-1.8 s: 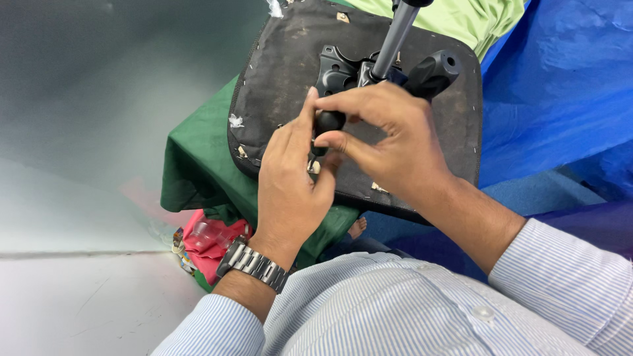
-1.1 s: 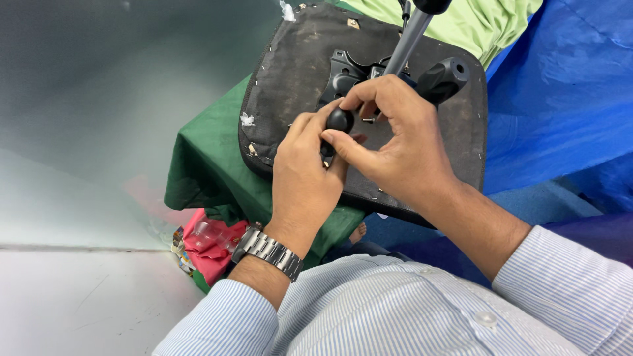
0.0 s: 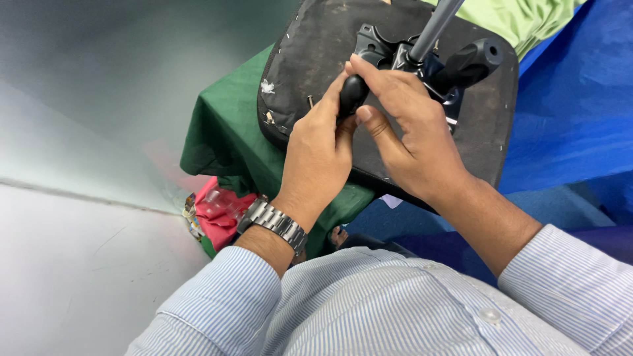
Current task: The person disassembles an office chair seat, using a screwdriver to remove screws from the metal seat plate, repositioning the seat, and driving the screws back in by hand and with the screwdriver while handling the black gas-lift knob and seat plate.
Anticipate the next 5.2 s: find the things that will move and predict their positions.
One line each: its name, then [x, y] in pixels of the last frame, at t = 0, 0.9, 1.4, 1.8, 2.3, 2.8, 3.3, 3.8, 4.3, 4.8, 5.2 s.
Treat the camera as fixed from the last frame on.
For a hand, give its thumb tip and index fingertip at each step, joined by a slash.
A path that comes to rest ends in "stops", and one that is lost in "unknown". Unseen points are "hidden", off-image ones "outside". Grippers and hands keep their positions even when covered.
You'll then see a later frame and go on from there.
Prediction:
black-handled screwdriver: [349, 102] [371, 118] [379, 118] [373, 114] [378, 109] [370, 106] [371, 106] [370, 114] [418, 107] [411, 171] [403, 172]
left hand: [355, 117]/[349, 69] [380, 131]/[359, 79] [382, 131]/[351, 65] [387, 139]/[373, 91] [374, 129]/[359, 62] [376, 126]/[351, 54] [378, 124]/[359, 53] [378, 127]/[367, 65] [354, 135]/[336, 115] [348, 137]/[335, 134] [334, 125]/[321, 126]
right hand: [354, 114]/[357, 74] [362, 124]/[381, 88] [374, 124]/[403, 85] [369, 118]/[393, 84] [374, 114]/[375, 79] [377, 115]/[380, 79] [385, 110]/[387, 78] [380, 119]/[385, 84] [439, 72]/[435, 53] [386, 135]/[374, 124] [377, 141]/[363, 134]

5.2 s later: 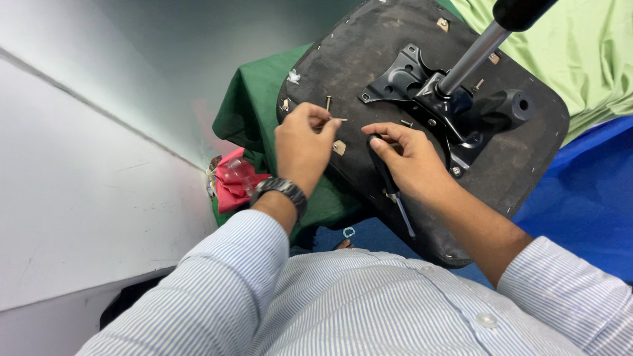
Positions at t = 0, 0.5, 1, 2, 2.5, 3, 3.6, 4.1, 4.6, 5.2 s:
black-handled screwdriver: [390, 180] [354, 134] [347, 106] [289, 61] [278, 55] [285, 56] [276, 58] [282, 48] [289, 60] [303, 60]
metal screw: [337, 120] [279, 110] [278, 107] [279, 105] [279, 105] [277, 102] [275, 103] hidden hidden hidden
left hand: [336, 119]/[325, 117] [281, 112]/[278, 101] [279, 105]/[279, 97] [277, 110]/[281, 98] [276, 107]/[280, 95] [277, 107]/[277, 97] [278, 107]/[281, 95] [300, 64]/[280, 43] [312, 71]/[289, 29] [307, 51]/[310, 14]
right hand: [372, 144]/[362, 135] [353, 100]/[349, 74] [357, 75]/[357, 45] [313, 43]/[299, 20] [298, 44]/[289, 22] [306, 38]/[295, 8] [292, 46]/[275, 11] [287, 41]/[266, 4] [284, 46]/[282, 13] [301, 38]/outside

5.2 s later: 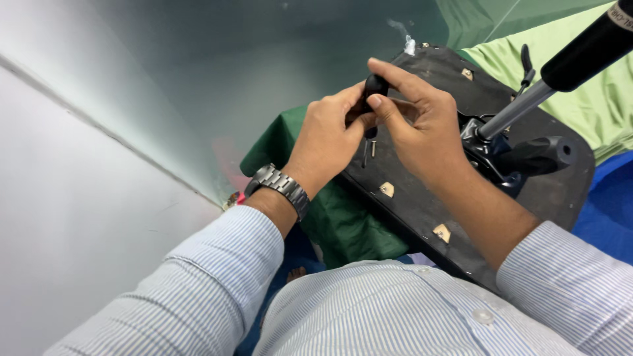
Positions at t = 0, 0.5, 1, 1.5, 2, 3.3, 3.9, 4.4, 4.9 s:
black-handled screwdriver: [371, 117] [362, 113] [359, 111] [357, 112] [354, 109] [344, 108] [347, 111] [347, 100] [350, 106]
left hand: [375, 110]/[380, 82] [331, 149]/[331, 123] [335, 151]/[332, 141] [337, 148]/[336, 138] [337, 149]/[336, 144] [324, 143]/[333, 138] [338, 144]/[332, 129] [355, 108]/[345, 91] [363, 116]/[355, 89]
right hand: [373, 99]/[372, 64] [370, 103]/[383, 73] [365, 105]/[377, 74] [363, 106]/[368, 68] [365, 100]/[360, 65] [356, 106]/[348, 74] [347, 103]/[341, 74] [354, 90]/[349, 66] [348, 104]/[353, 80]

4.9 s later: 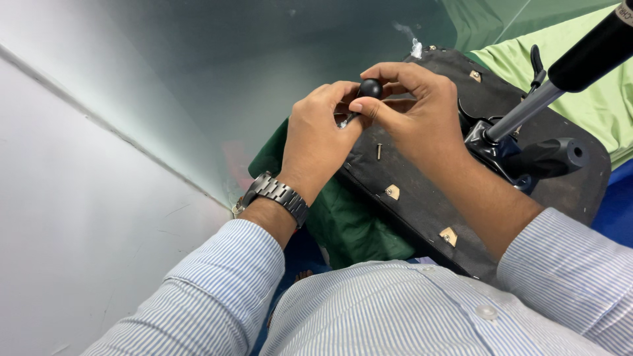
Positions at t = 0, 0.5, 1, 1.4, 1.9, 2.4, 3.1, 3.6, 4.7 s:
black-handled screwdriver: [359, 103] [359, 106] [361, 110] [361, 96] [368, 95] [365, 98] [366, 92] [363, 96] [364, 110]
left hand: [372, 113]/[364, 87] [369, 115]/[364, 79] [374, 115]/[370, 73] [364, 112]/[356, 54] [368, 106]/[364, 36] [368, 109]/[360, 36] [363, 112]/[371, 57] [360, 112]/[361, 49] [365, 122]/[350, 59]
right hand: [357, 101]/[363, 77] [356, 107]/[364, 79] [359, 105]/[370, 81] [371, 100]/[369, 67] [375, 96]/[365, 59] [373, 99]/[367, 62] [365, 98]/[371, 70] [366, 103]/[365, 68] [366, 116]/[361, 84]

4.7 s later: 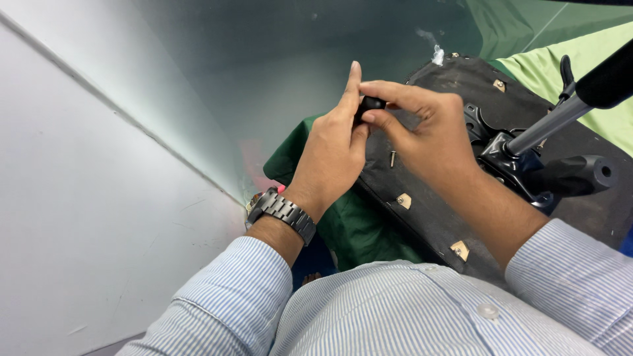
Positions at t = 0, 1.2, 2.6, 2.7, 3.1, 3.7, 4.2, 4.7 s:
black-handled screwdriver: [364, 110] [355, 126] [357, 124] [358, 118] [356, 126] [354, 120] [350, 129] [358, 118]
left hand: [366, 122]/[353, 60] [363, 133]/[369, 82] [364, 129]/[355, 83] [363, 126]/[354, 78] [365, 128]/[352, 81] [360, 131]/[343, 86] [359, 134]/[340, 84] [369, 125]/[346, 75]
right hand: [365, 115]/[361, 84] [359, 124]/[366, 97] [352, 127]/[364, 90] [353, 126]/[364, 92] [349, 131]/[363, 93] [356, 129]/[358, 92] [352, 121]/[351, 93] [365, 121]/[361, 86]

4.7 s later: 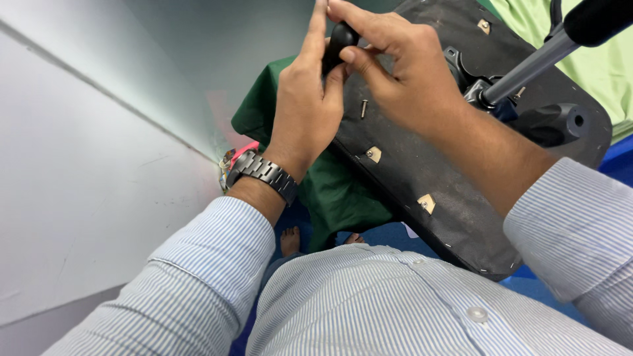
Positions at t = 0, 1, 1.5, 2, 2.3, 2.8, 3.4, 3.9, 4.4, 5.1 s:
black-handled screwdriver: [334, 52] [351, 64] [345, 66] [339, 68] [336, 69] [346, 50] [344, 63] stops
left hand: [348, 65]/outside [362, 64]/[352, 52] [353, 53]/[350, 52] [358, 57]/[346, 50] [356, 57]/[345, 51] [349, 64]/[347, 48] [359, 73]/[348, 56] [357, 69]/[351, 53] [360, 72]/[348, 49] [356, 61]/[349, 50]
right hand: [342, 54]/[337, 8] [373, 60]/[393, 66] unknown

